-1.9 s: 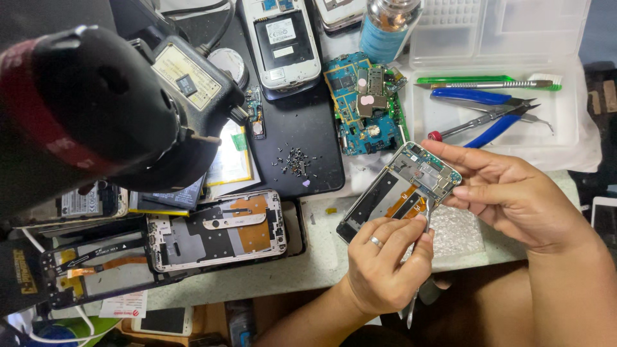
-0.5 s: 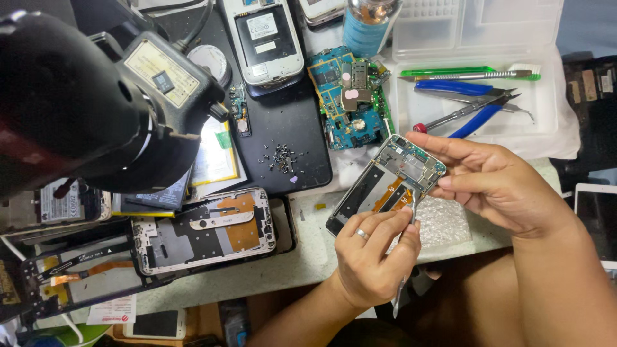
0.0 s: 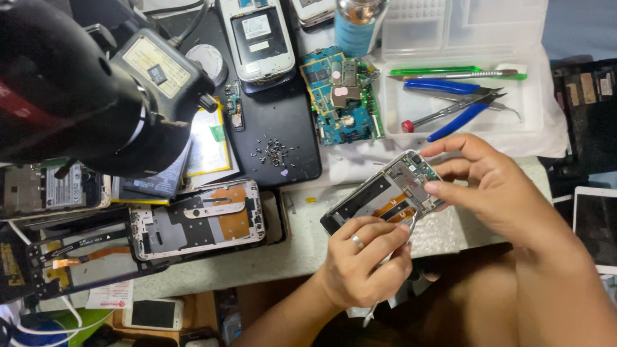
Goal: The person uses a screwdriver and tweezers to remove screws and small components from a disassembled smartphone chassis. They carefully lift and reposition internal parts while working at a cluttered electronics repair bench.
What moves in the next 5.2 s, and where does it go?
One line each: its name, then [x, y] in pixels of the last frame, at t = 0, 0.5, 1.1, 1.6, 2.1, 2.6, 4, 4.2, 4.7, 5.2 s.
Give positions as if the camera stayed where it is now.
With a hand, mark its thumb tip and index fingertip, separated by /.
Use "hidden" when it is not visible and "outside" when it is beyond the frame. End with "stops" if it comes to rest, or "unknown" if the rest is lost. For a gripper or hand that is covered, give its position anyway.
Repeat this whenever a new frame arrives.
open smartphone chassis with orange flex cables: [384, 198] [405, 236] [413, 233] [394, 225] [405, 232] [420, 229] [418, 241] stops
red-capped precision screwdriver: [442, 113] [458, 104] [475, 95] [431, 189] hidden hidden hidden hidden hidden hidden
slim metal pry tool: [391, 262] hidden hidden [461, 108] stops
left hand: [408, 248]/[397, 255] [442, 125]/[442, 107] [436, 97]/[430, 101] [407, 195]/[416, 187] [392, 215]/[426, 192] [411, 209]/[443, 192] [457, 189]/[446, 180] [463, 196]/[463, 185] [458, 192]/[461, 176] [457, 203]/[456, 184]
right hand: [432, 185]/[426, 154] [421, 210]/[427, 170] [420, 211]/[429, 177] [406, 204]/[422, 180] [427, 210]/[420, 185] [412, 214]/[418, 185] [420, 199]/[428, 186] [419, 201]/[427, 189] [416, 206]/[425, 191] [414, 209]/[427, 193]

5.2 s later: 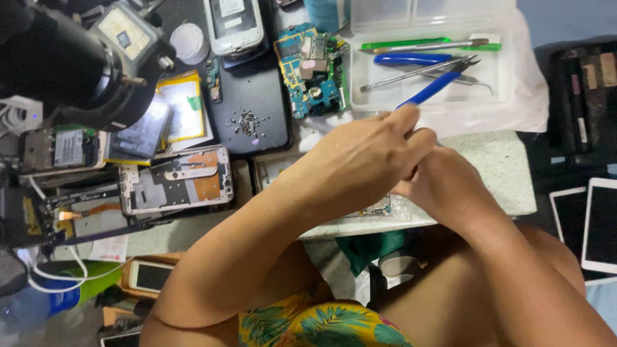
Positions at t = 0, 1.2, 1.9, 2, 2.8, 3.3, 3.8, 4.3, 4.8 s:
left hand: [407, 169]/[406, 149] [385, 155]/[389, 142] [387, 160]/[387, 147] [391, 159]/[391, 148] [395, 159]/[397, 148] [402, 162]/[402, 152] [400, 160]/[403, 144] [388, 156]/[394, 146] [380, 154]/[379, 140]
right hand: [388, 184]/[403, 171] [388, 165]/[393, 154] [388, 173]/[397, 162] [391, 172]/[397, 156] [386, 185]/[395, 165] [387, 182]/[393, 165] [391, 179]/[399, 163] [386, 167]/[390, 155] [387, 169]/[388, 161]

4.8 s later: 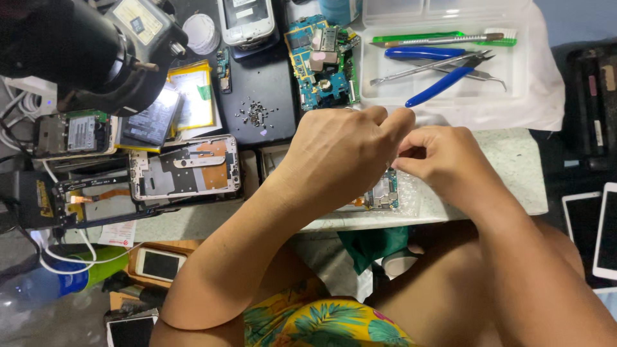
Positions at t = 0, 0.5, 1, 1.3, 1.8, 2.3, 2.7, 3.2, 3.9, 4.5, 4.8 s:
open smartphone chassis with orange flex cables: [371, 196] [377, 197] [379, 197] [335, 165] [340, 177] stops
red-capped precision screwdriver: hidden hidden hidden hidden hidden hidden hidden [359, 184] [349, 184] [340, 184] [328, 194]
left hand: [391, 145]/[391, 131] [380, 156]/[382, 143] [362, 182]/[364, 174] [368, 191]/[367, 184] [352, 201]/[343, 204] [352, 203]/[342, 206] [352, 206]/[342, 208] [353, 209]/[345, 211] [369, 228]/[346, 219] [330, 198]/[325, 201] [319, 209]/[317, 199]
right hand: [396, 163]/[398, 156] [393, 163]/[392, 151] [394, 166]/[386, 155] [393, 163]/[386, 153] [394, 159]/[391, 147] [397, 162]/[390, 152] [395, 159]/[392, 155] [406, 164]/[396, 157] [270, 89]/[263, 94] [384, 180]/[367, 132] [392, 214]/[382, 143]

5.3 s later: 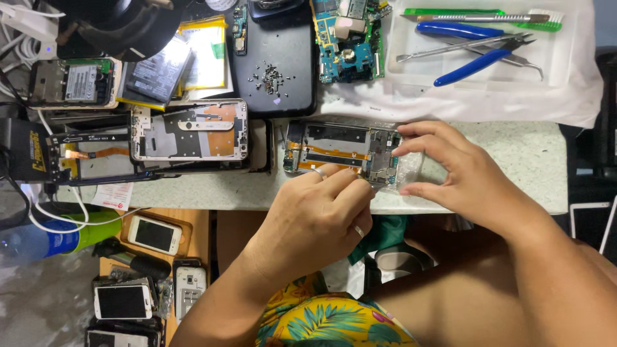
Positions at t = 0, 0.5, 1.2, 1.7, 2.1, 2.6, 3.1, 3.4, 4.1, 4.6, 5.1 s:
red-capped precision screwdriver: [373, 191] hidden hidden hidden hidden hidden hidden hidden [366, 193] [314, 171] [317, 183]
left hand: [364, 206]/[356, 206] [369, 207]/[364, 206] [375, 203]/[375, 197] [394, 209]/[391, 199] [433, 218]/[424, 207] [443, 230]/[433, 216] [426, 234]/[422, 216] [430, 231]/[424, 212] [352, 199]/[352, 193] [308, 169]/[301, 164] [319, 178]/[314, 171]
right hand: [403, 191]/[395, 150] [400, 191]/[393, 152] [395, 189]/[396, 167] [401, 183]/[397, 165] [413, 186]/[403, 167] [414, 187]/[402, 170] [414, 193]/[400, 174] [409, 198]/[397, 186] [401, 197]/[401, 188] [405, 195]/[406, 187] [402, 188]/[403, 175]

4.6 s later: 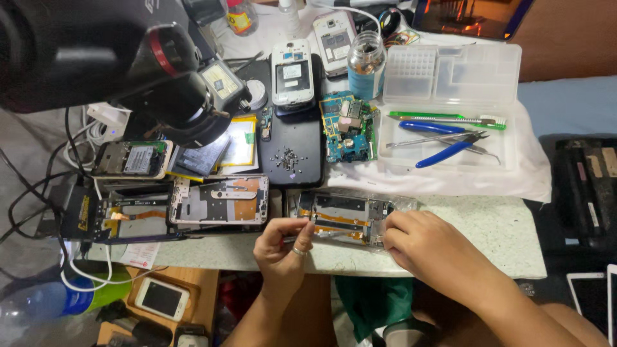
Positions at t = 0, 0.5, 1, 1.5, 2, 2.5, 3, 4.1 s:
open smartphone chassis with orange flex cables: [345, 218] [341, 220] [327, 222] [327, 222] [341, 223] stops
red-capped precision screwdriver: [316, 232] [318, 242] [322, 246] [321, 247] [327, 241] [326, 245] [334, 250] [336, 249]
left hand: [311, 230]/[306, 226] [320, 238]/[316, 232] [323, 239]/[317, 235] [324, 239]/[318, 235] [324, 236]/[320, 232] [322, 237]/[316, 235] [328, 244]/[324, 245] [329, 254]/[326, 252]
right hand: [392, 255]/[392, 248] [389, 249]/[388, 237] [309, 178]/[312, 172] [313, 162]/[312, 152] [385, 261]/[385, 206] [379, 253]/[384, 202] stops

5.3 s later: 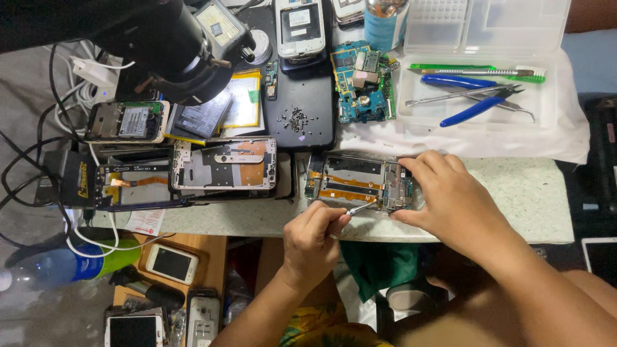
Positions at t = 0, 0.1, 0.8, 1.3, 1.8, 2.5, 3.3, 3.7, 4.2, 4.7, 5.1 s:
open smartphone chassis with orange flex cables: [360, 182] [359, 183] [358, 186] [356, 187] [356, 189] [357, 193] stops
right hand: [397, 218]/[404, 161] [396, 217]/[403, 161] [397, 218]/[400, 193] [420, 238]/[401, 204] [412, 227]/[399, 207] [404, 224]/[394, 207] [412, 226]/[399, 206] [411, 227]/[398, 209] [407, 227]/[397, 210] [410, 226]/[399, 212] [412, 228]/[403, 212]

